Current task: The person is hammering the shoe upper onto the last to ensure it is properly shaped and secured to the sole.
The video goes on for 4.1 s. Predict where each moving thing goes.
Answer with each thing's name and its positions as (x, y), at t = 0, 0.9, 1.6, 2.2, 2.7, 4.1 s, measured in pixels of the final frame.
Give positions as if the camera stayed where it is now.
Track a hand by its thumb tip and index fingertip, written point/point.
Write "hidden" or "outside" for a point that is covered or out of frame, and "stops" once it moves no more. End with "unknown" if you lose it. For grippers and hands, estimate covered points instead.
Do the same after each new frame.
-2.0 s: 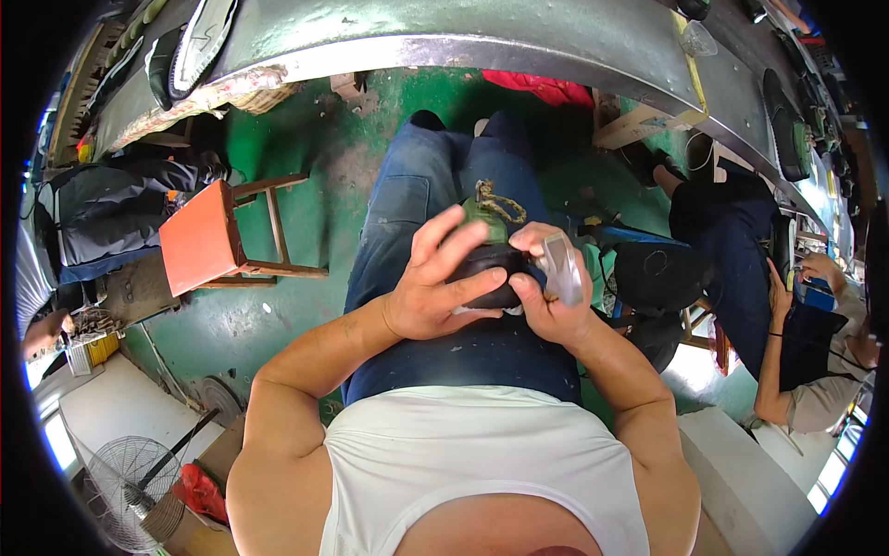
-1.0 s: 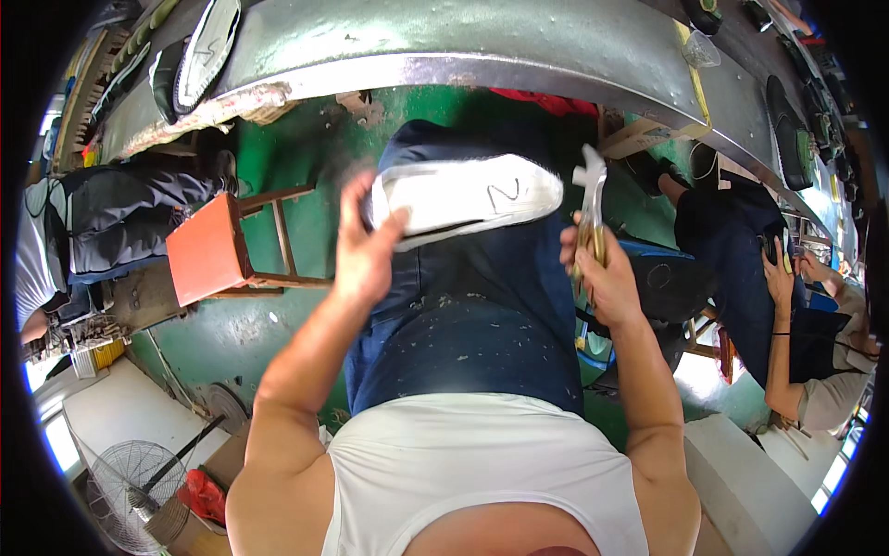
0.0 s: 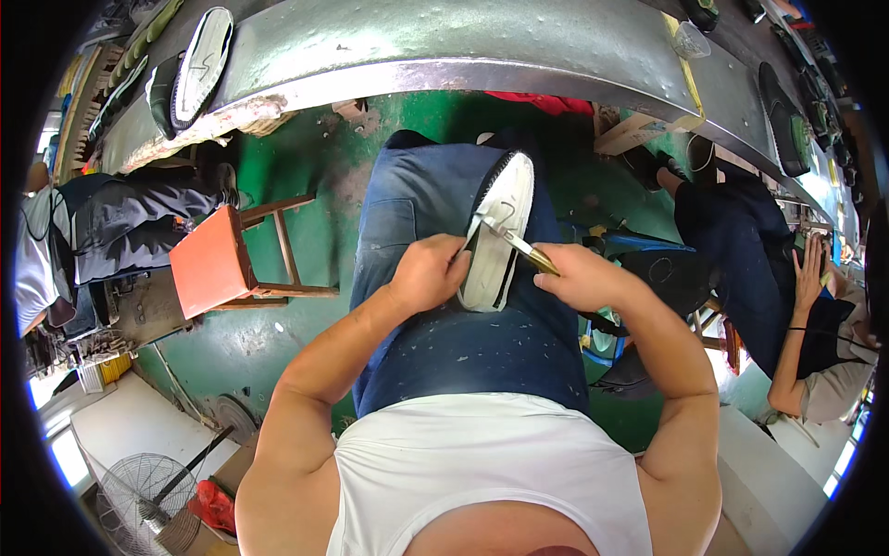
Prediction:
metal lasting pliers with hammer head: (517, 243) (514, 234) (508, 229) (517, 190) (501, 212) (569, 174)
black leather shoe on green last: (496, 231) (490, 231) (487, 232) (493, 234) (495, 235) (485, 248)
left hand: (468, 253)/(465, 244) (479, 223)/(470, 197) (472, 224)/(459, 190) (484, 234)/(482, 195) (490, 232)/(465, 199) (498, 246)/(474, 208)
right hand: (537, 279)/(542, 269) (531, 265)/(533, 260) (510, 254)/(516, 263) (524, 206)/(538, 226) (515, 236)/(529, 236) (563, 179)/(555, 187)

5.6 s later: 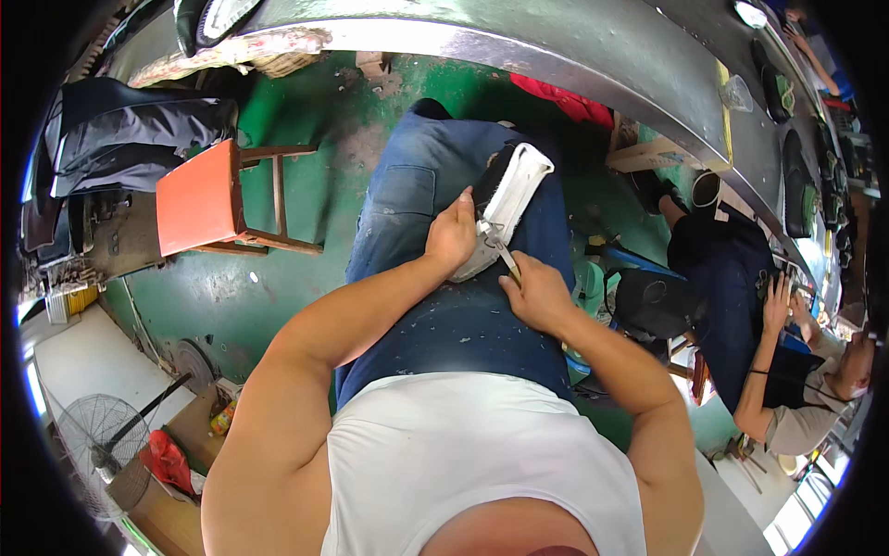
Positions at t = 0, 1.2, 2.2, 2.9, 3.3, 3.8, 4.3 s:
metal lasting pliers with hammer head: (503, 254) (547, 199) (574, 196) (633, 64) (586, 6) (619, 39) (621, 38)
black leather shoe on green last: (503, 208) (509, 215) (531, 204) (491, 74) (520, 89) outside outside
left hand: (466, 194)/(470, 192) (504, 239)/(525, 202) (478, 240)/(494, 152) (504, 180)/(431, 62) (517, 196)/(450, 77) outside outside
right hand: (507, 283)/(516, 269) (547, 217)/(559, 216) (556, 224)/(529, 194) (591, 97)/(612, 84) (531, 50)/(579, 32) (627, 58)/(647, 49) (630, 57)/(649, 49)

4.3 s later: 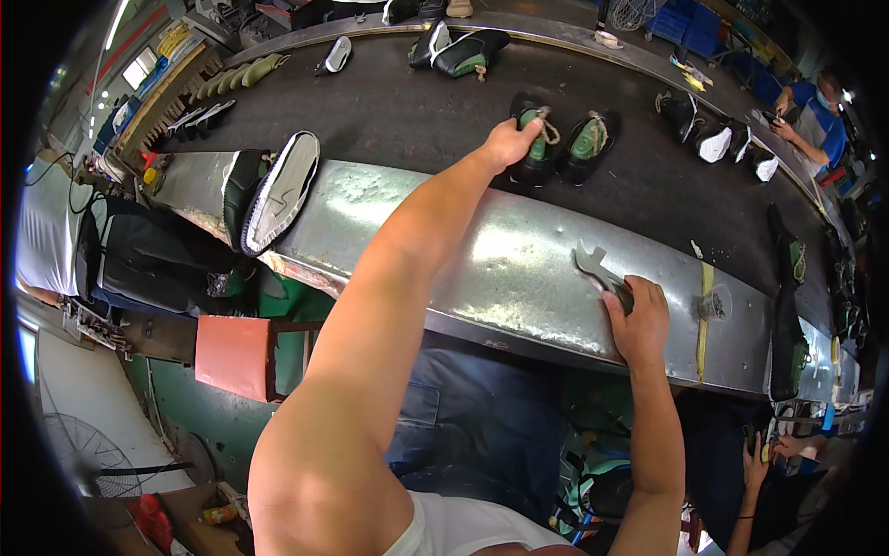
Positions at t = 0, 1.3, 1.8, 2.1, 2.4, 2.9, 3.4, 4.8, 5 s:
metal lasting pliers with hammer head: (603, 275) (605, 281) (600, 328) (524, 451) (480, 442) (418, 388) (458, 452) (500, 533) outside
black leather shoe on green last: (532, 139) (553, 208) stops
black leather shoe on green last: (281, 192) (460, 448) (467, 443) (451, 457) (434, 461) (420, 463) (415, 458) (416, 512) (418, 514)
left hand: (541, 126)/(518, 128) (431, 469)/(419, 424) (516, 412)/(510, 378) (473, 424)/(475, 376) (440, 422)/(444, 384) (424, 431)/(431, 394) (405, 417)/(416, 383) (429, 529)/(435, 520) (434, 538)/(435, 529)
right hand: (609, 296)/(629, 281) (601, 304)/(630, 286) (616, 365)/(629, 338) (517, 482)/(514, 469) (464, 478)/(487, 447) (454, 417)/(445, 393) (459, 483)/(457, 466) (446, 515)/(457, 500) (441, 525)/(454, 527)

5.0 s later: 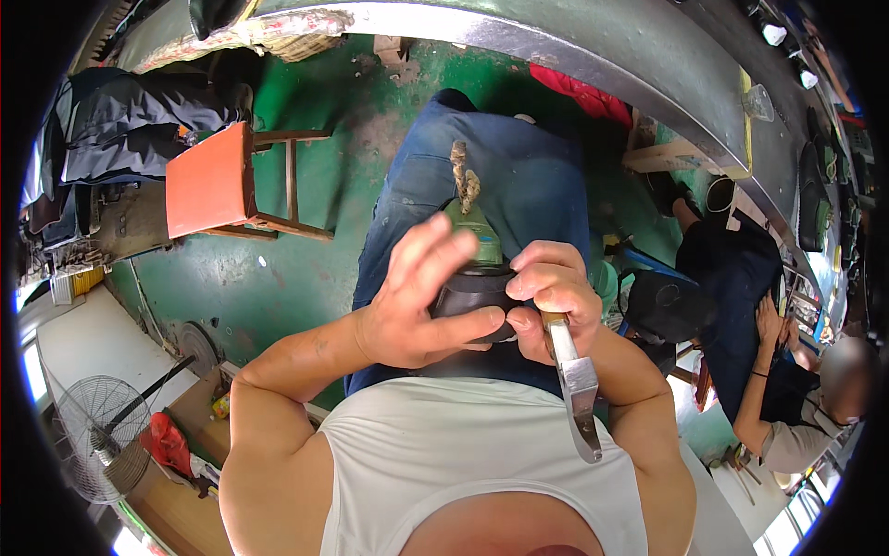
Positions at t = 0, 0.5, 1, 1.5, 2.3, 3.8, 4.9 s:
metal lasting pliers with hammer head: (572, 373) (596, 182) (556, 204) (567, 238) (507, 247) (591, 185) (585, 236)
black leather shoe on green last: (475, 278) (491, 225) (508, 211) (529, 217) (505, 204) (534, 212) (555, 192)
left hand: (483, 338)/(495, 313) (468, 257)/(458, 193) (486, 193)/(494, 198) (496, 258)/(503, 192) (470, 190)/(477, 186) (532, 231)/(553, 200) (506, 212)/(519, 145)
right hand: (499, 308)/(529, 300) (540, 224)/(557, 182) (528, 229)/(548, 211) (569, 278)/(573, 253) (521, 281)/(524, 265) (584, 224)/(588, 222) (568, 260)/(564, 255)

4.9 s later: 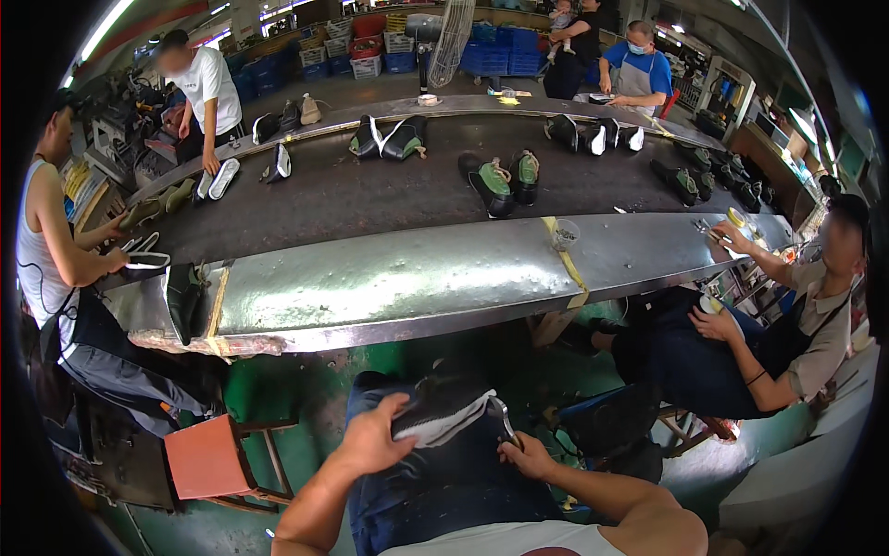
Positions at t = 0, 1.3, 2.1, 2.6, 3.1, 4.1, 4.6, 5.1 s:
metal lasting pliers with hammer head: (506, 424) (478, 431) (471, 422) (493, 438) (466, 401) (474, 474) (485, 451) (501, 441)
black leather shoe on green last: (442, 413) (447, 432) (438, 429) (442, 430) (442, 430) (444, 437) (449, 439) (396, 408)
left hand: (418, 439)/(405, 396) (431, 429)/(435, 416) (440, 431)/(425, 403) (445, 431)/(449, 408) (444, 433)/(430, 407) (449, 436)/(436, 416) (454, 466)/(431, 436) (400, 433)/(407, 405)
right hand: (501, 447)/(500, 446) (487, 447)/(494, 439) (472, 441)/(481, 445) (495, 445)/(489, 455) (471, 413)/(485, 422) (491, 486)/(497, 474) (496, 470)/(504, 475) (503, 456)/(507, 467)

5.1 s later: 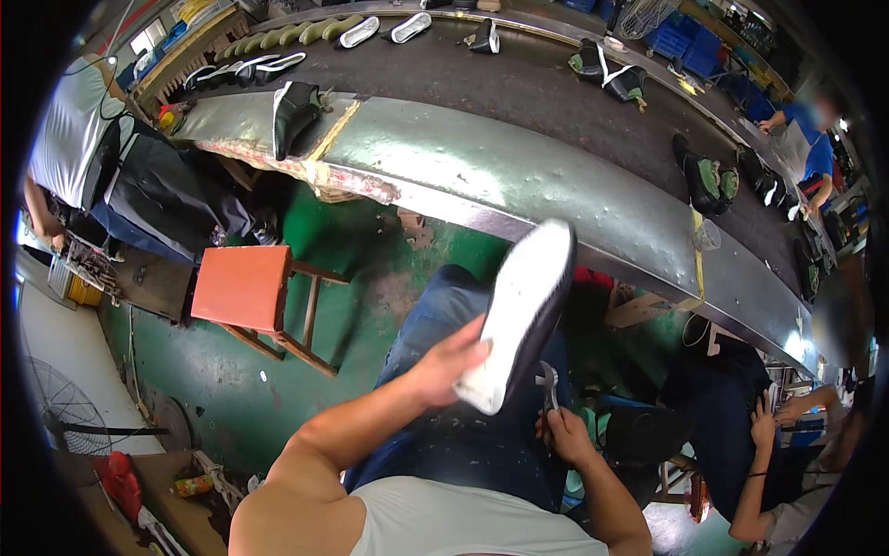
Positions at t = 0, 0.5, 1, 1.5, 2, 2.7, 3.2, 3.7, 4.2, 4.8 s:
metal lasting pliers with hammer head: (550, 395) (518, 422) (518, 422) (518, 422) (518, 422) (518, 422) (525, 418) (516, 421) (516, 420) (554, 361)
black leather shoe on green last: (518, 314) (526, 248) (534, 236) (546, 251) (562, 234) (689, 160) stops
black leather shoe on green last: (294, 117) (294, 117) (294, 117) (294, 117) (294, 117) (300, 108) (309, 154) (492, 366) (490, 370) (496, 358)
left hand: (490, 341)/(503, 314) (489, 224)/(548, 237) (490, 212)/(549, 214) (552, 204)/(566, 227) (539, 192)/(555, 212) (308, 133)/(292, 140) (269, 203)/(312, 188) (467, 390)/(453, 352) (544, 354)/(532, 325) (503, 314)/(506, 284)
right hand: (550, 411)/(543, 423) (541, 395)/(557, 370) (542, 263)/(587, 206) (510, 297)/(572, 223) (539, 276)/(573, 233) (679, 175)/(699, 176) (543, 426)/(555, 408) (540, 435)/(544, 423) (537, 432)/(544, 419) (533, 391)/(539, 370)

